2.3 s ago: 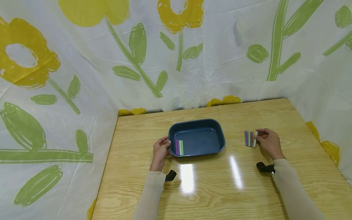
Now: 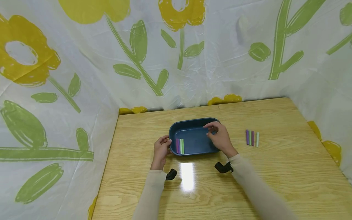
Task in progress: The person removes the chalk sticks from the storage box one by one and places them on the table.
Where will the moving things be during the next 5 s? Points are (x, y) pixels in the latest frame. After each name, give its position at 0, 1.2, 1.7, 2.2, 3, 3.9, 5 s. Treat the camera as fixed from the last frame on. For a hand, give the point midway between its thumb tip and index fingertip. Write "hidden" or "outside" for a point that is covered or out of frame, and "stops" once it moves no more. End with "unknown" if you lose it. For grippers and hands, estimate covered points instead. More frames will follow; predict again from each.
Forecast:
light green chalk stick: (183, 146) (183, 146) (183, 146) (183, 146) (184, 146) (217, 133) (260, 138)
right hand: (205, 131) (183, 138) (183, 141) (181, 144) (183, 141) (215, 127) (260, 131)

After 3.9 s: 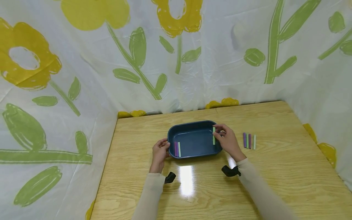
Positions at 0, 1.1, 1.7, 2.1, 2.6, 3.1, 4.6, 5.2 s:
light green chalk stick: (214, 136) (256, 140) stops
right hand: (213, 130) (257, 134) (260, 136) (259, 136) (248, 134) (217, 132) (176, 141) (178, 145)

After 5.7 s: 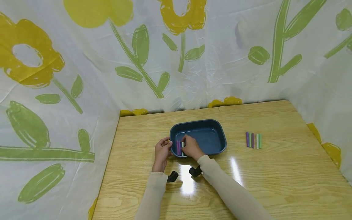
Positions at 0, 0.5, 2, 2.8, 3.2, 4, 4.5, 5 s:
pale mint chalk stick: (183, 149) (186, 142) (253, 137) (267, 140) (266, 141) (263, 141) stops
right hand: (181, 146) (184, 137) (255, 131) (267, 135) (267, 137) (261, 133) (235, 129) (209, 133)

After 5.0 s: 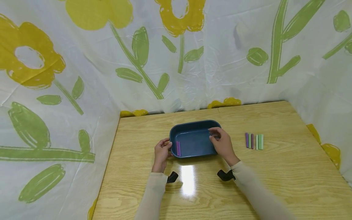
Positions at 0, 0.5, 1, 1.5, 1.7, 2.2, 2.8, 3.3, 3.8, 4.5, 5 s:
violet chalk stick: (179, 149) (179, 149) (179, 149) (179, 149) (179, 149) (179, 149) (179, 148) (180, 148) (181, 144) (208, 136) (238, 135)
right hand: (209, 134) (194, 136) (183, 138) (178, 140) (177, 141) (177, 143) (177, 145) (178, 147) (180, 140) (208, 132) (238, 131)

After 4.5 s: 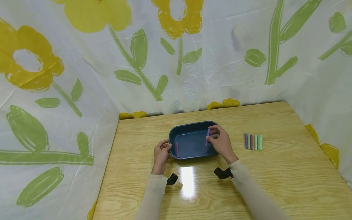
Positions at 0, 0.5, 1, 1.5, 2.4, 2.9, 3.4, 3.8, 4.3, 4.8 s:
violet chalk stick: (207, 137) (237, 136) (258, 140) (268, 142) (264, 143) stops
right hand: (207, 133) (237, 132) (259, 135) (269, 137) (267, 139) (254, 133) (228, 131) (209, 135) (190, 139) (180, 141)

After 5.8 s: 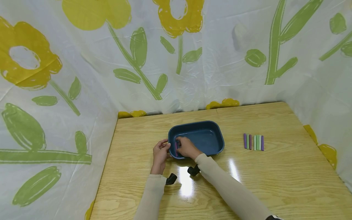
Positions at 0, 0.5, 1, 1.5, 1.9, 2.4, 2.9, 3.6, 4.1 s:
magenta chalk stick: (177, 148) (177, 148) (177, 147) (183, 139) (195, 137) (213, 134) (230, 134) (260, 139) (270, 142)
right hand: (174, 146) (175, 149) (175, 146) (181, 137) (194, 133) (212, 131) (231, 130) (261, 135) (271, 139)

